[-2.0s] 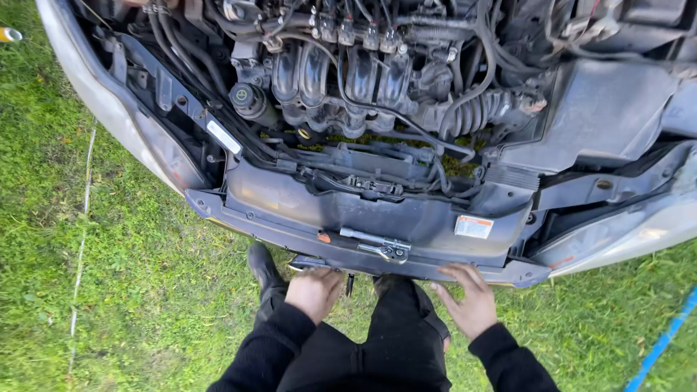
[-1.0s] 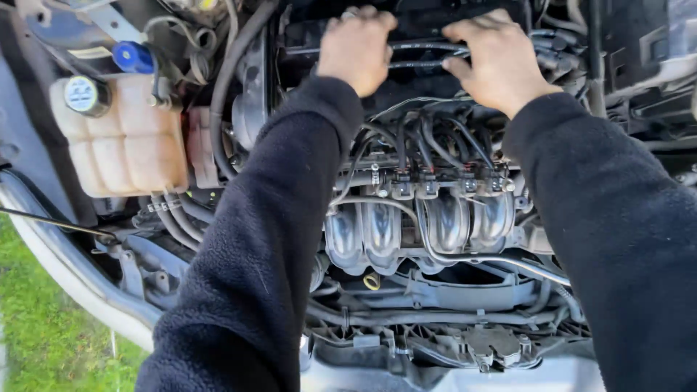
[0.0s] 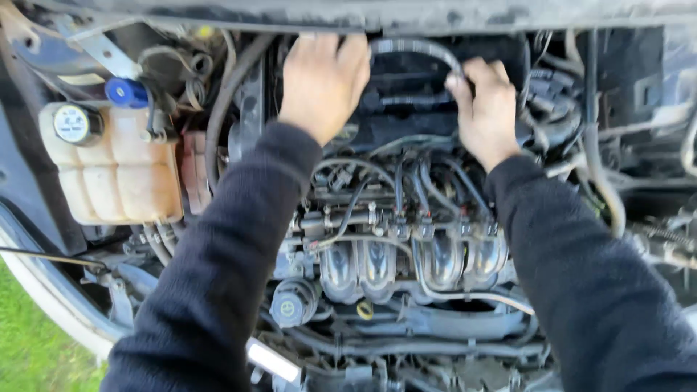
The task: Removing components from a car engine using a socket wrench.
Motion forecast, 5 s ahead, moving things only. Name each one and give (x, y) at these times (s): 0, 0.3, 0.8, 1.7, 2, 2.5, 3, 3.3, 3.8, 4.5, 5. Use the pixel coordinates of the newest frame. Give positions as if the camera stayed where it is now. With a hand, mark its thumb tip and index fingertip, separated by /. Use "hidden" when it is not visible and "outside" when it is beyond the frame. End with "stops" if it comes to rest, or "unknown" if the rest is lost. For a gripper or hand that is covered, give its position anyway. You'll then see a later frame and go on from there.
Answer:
black spark plug wire: (412, 46) (407, 106) (442, 52) (436, 55) (436, 55) (436, 55) (436, 55) hidden hidden hidden hidden
black spark plug wire: (414, 100) (414, 100) (414, 100) (412, 87) (429, 74) (418, 74) (418, 74) (471, 50) hidden hidden hidden
black spark plug wire: hidden hidden hidden hidden hidden (436, 105) (434, 104) (455, 66) (487, 73) (468, 58) (468, 63)
left hand: (361, 56)/(359, 40) (357, 128)/(362, 101) (345, 53)/(343, 42) (401, 86)/(406, 78) (402, 86)/(402, 71) (434, 113)/(400, 102) (434, 107)/(414, 102) (468, 75)/(449, 58) (479, 73)/(483, 64) (504, 101)/(480, 103) (502, 102)/(479, 99)
right hand: (455, 83)/(458, 82) (454, 97)/(450, 84) (447, 66)/(459, 62) (420, 86)/(413, 88) (447, 68)/(448, 50) (445, 101)/(441, 85) (441, 101)/(446, 97) (467, 69)/(474, 62) (503, 102)/(507, 74) (496, 92)/(502, 58) (495, 106)/(492, 65)

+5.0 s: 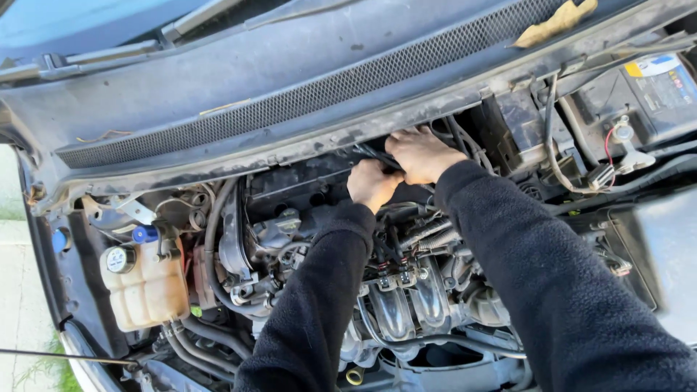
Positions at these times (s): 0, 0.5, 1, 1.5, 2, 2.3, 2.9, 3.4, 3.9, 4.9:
black spark plug wire: (391, 171) (390, 162) (395, 152) (407, 140) (385, 149) (393, 151) (392, 148) (392, 147) (400, 157) (400, 157)
left hand: (402, 176)/(390, 177) (399, 166)/(393, 163) (405, 172)/(396, 145) (405, 161)/(406, 134) (374, 165)/(367, 150) (380, 170)/(380, 151) (398, 160)/(399, 133) (392, 161)/(386, 129) (480, 168)/(481, 160) (464, 187)/(466, 171)
right hand: (408, 177)/(396, 151) (407, 169)/(397, 147) (409, 158)/(398, 133) (413, 158)/(408, 130) (416, 141)/(411, 128) (413, 141)/(411, 128) (470, 130)/(461, 114) (493, 196)/(494, 183) (475, 191)/(476, 181) (479, 192)/(480, 177)

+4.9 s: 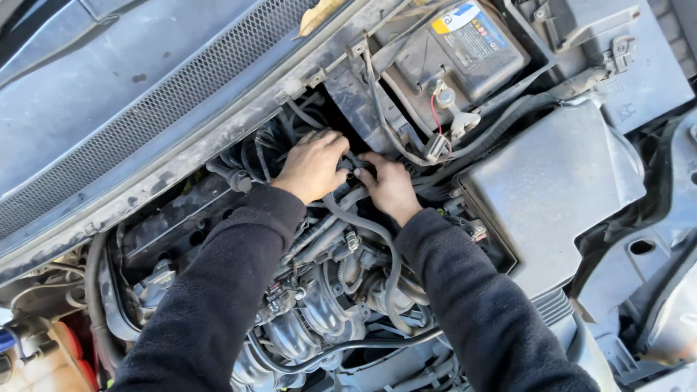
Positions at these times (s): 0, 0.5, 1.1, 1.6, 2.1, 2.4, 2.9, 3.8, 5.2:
left hand: (343, 173)/(340, 157) (339, 185)/(334, 153) (332, 188)/(337, 154) (335, 182)/(338, 156) (337, 179)/(336, 164) (334, 182)/(332, 166) (339, 180)/(334, 167) (342, 183)/(337, 167) (343, 186)/(339, 169)
right hand: (360, 172)/(361, 156) (362, 168)/(363, 159) (350, 181)/(347, 159) (352, 180)/(353, 162) (344, 159)/(345, 164) (349, 161)/(344, 169) (351, 164)/(351, 171) (346, 163)/(353, 171) (348, 166)/(345, 169)

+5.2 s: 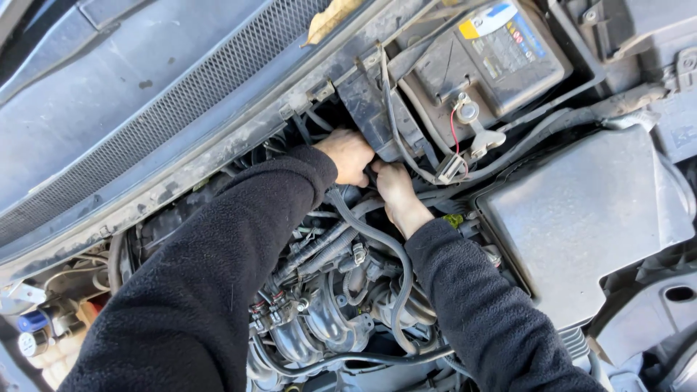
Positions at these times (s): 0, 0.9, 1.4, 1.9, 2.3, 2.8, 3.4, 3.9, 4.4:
left hand: (367, 181)/(365, 162) (362, 175)/(357, 161) (365, 171)/(357, 161) (370, 168)/(371, 160) (365, 161)/(368, 160) (268, 256)/(274, 225) outside outside outside
right hand: (375, 160)/(372, 162) (382, 158)/(382, 170) (385, 161)/(381, 176) (384, 162)/(383, 160) (386, 165)/(390, 166) (390, 169)/(396, 164) outside outside outside

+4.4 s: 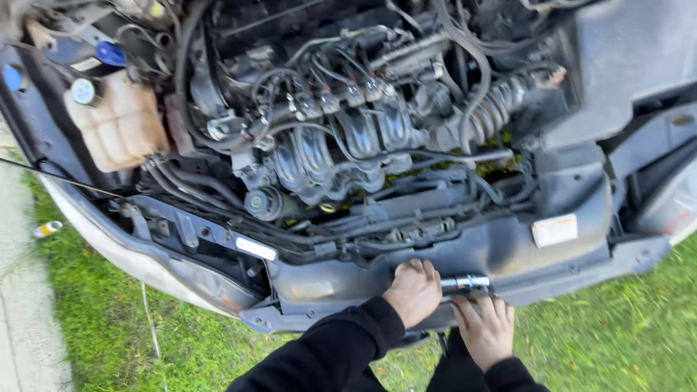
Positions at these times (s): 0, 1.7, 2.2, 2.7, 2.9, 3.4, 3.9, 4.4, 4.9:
ratchet wrench with black and orange handle: (451, 298) hidden hidden hidden hidden outside (304, 8) (310, 7) (319, 8)
long chrome spark plug socket: (455, 283) outside outside outside outside outside hidden hidden hidden
left hand: (427, 285)/(420, 279) outside outside (379, 222)/(374, 214) (341, 157)/(327, 150) (276, 3)/(270, 7) (291, 40)/(281, 6) (297, 42)/(297, 7) (302, 42)/(301, 5)

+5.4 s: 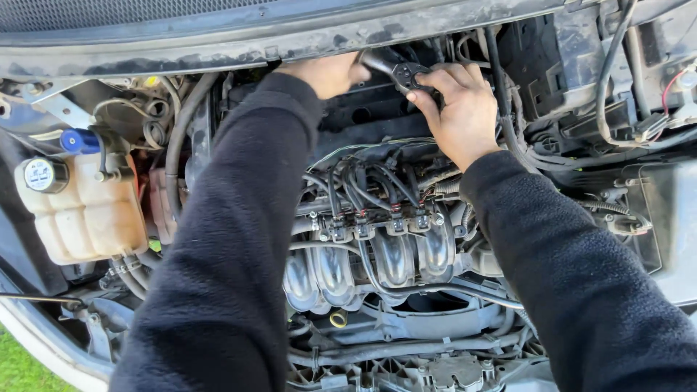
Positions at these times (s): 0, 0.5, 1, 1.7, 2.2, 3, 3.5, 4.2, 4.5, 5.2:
ratchet wrench with black and orange handle: (376, 62) (368, 71) (361, 76) (388, 84) (385, 64) (391, 95) (385, 85) (401, 87) (409, 86) (399, 82)
left hand: (355, 82)/(351, 70) (373, 79)/(335, 64) (368, 73)/(348, 45) (361, 67)/(353, 88) (361, 103)/(349, 95) (365, 95)/(354, 102) (366, 73)/(361, 67) (387, 100)/(373, 104) (396, 68)/(389, 72) (405, 108)/(388, 96)
right hand: (411, 94)/(421, 81) (406, 96)/(411, 63) (371, 69)/(387, 82) (397, 82)/(409, 77) (414, 103)/(416, 78) (414, 100)/(412, 72) (409, 94)/(405, 70) (419, 92)/(416, 71) stops

